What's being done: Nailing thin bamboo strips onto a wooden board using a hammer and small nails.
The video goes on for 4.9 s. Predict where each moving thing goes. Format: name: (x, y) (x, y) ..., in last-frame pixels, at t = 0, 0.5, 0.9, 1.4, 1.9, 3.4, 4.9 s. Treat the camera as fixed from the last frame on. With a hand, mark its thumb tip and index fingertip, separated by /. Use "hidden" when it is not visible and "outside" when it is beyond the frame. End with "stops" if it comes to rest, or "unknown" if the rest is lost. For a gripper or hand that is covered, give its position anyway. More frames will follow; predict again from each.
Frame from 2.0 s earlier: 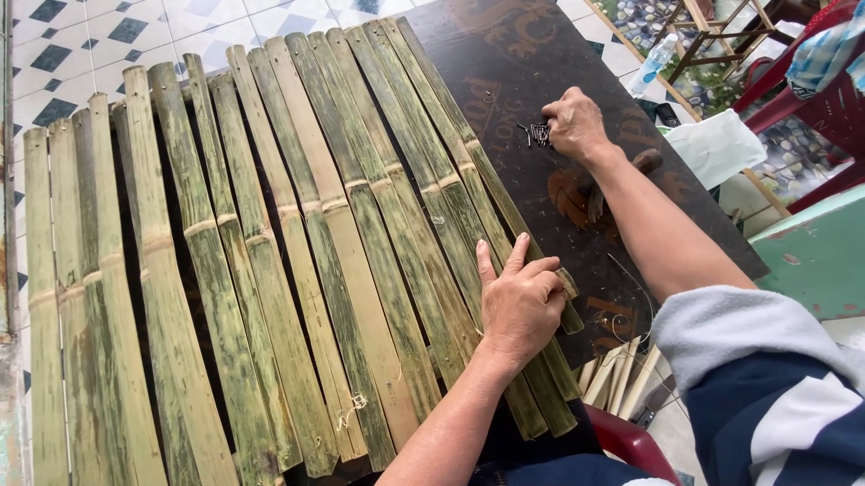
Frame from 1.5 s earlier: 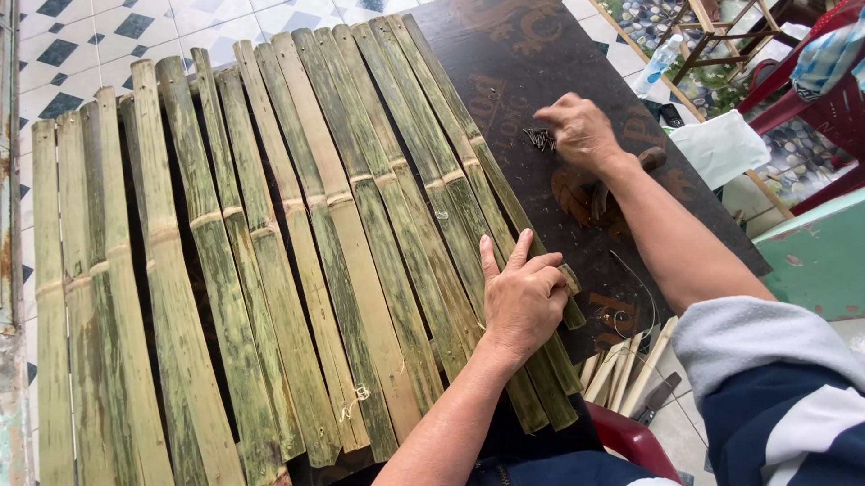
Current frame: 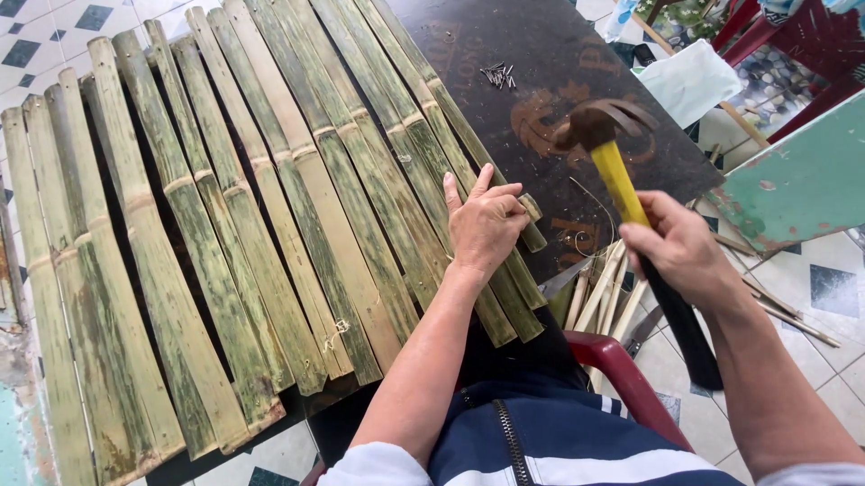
claw hammer with yellow and black handle: (635, 223) (635, 287) (616, 292) (612, 290) (609, 286) (591, 204) (591, 204)
left hand: (522, 213)/(525, 223) (520, 213)/(526, 221) (524, 209)/(522, 221) (525, 211)/(521, 222) (521, 226)/(527, 213) (488, 206)/(497, 203) (493, 212)/(505, 192)
right hand: (624, 232)/(614, 212) (627, 297)/(622, 241) (609, 303)/(609, 249) (599, 299)/(596, 250) (598, 295)/(599, 245) (509, 228)/(514, 231) (518, 224)/(524, 223)

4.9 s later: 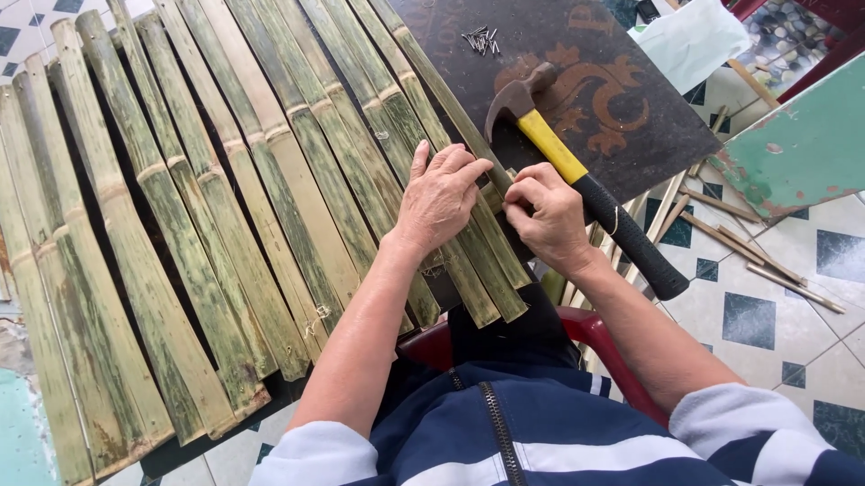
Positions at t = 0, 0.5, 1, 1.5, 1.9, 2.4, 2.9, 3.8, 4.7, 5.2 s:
left hand: (477, 189)/(488, 166) (477, 180)/(492, 161) (466, 184)/(496, 146) (519, 298)/(547, 287) (522, 305)/(522, 307) (535, 304)/(533, 307) (539, 289)/(544, 290) (517, 294)/(517, 296) (465, 230)/(465, 198) (466, 169)/(460, 137)
right hand: (502, 200)/(507, 199) (516, 245)/(518, 237) (510, 252)/(518, 230) (524, 242)/(528, 233) (586, 198)/(577, 199) (511, 260)/(513, 233) (510, 275)/(495, 253) (562, 210)/(549, 220) (470, 157)/(490, 158) (480, 181)/(502, 172)

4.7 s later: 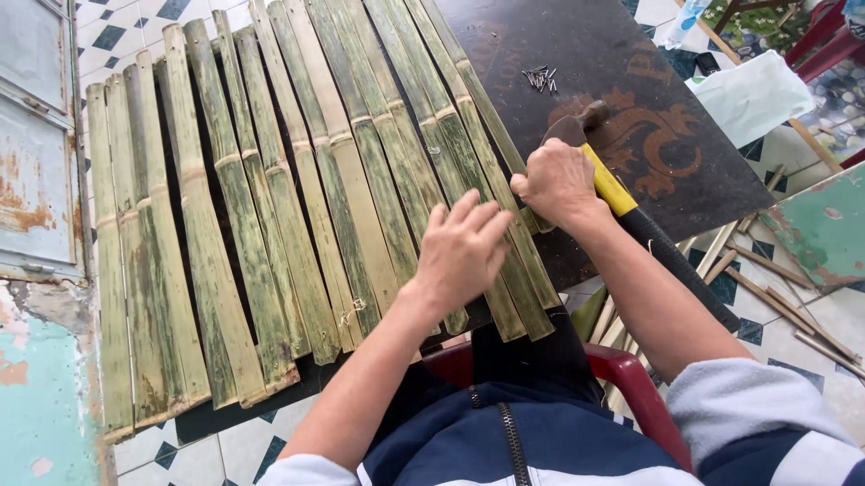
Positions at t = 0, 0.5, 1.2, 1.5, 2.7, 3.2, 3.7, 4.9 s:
left hand: (506, 245)/(510, 215) (513, 190)/(511, 160) (512, 187)/(519, 157) (516, 188)/(522, 160) (511, 187)/(524, 157) (507, 189)/(527, 151) (521, 191)/(525, 170) (530, 196)/(536, 201)
right hand: (518, 179)/(536, 182) (525, 202)/(547, 196) (528, 203)/(550, 195) (529, 204)/(552, 195) (519, 192)/(543, 188) (521, 192)/(544, 187) (545, 174)/(540, 177) (539, 202)/(544, 204)

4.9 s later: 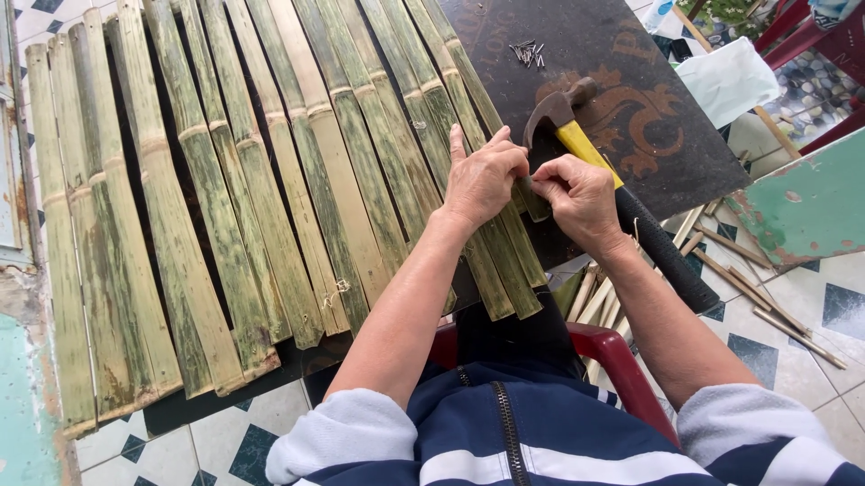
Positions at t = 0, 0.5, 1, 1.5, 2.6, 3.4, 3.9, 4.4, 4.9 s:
claw hammer with yellow and black handle: (615, 185) (615, 185) (615, 185) (615, 185) (626, 211) (621, 253) (620, 251) (612, 250) (615, 246)
left hand: (517, 175)/(523, 179) (533, 195)/(525, 176) (536, 190)/(535, 185) (535, 189)/(536, 193) (536, 192)/(536, 187) (540, 188)/(540, 190) (540, 188)/(539, 191) stops
right hand: (528, 179)/(534, 181) (524, 182)/(531, 182) (532, 182)/(531, 177) (541, 400)/(529, 383) (610, 193)/(604, 188) (612, 252)/(615, 285) (611, 250)/(594, 254) (605, 255)/(592, 226) (607, 255)/(595, 225)

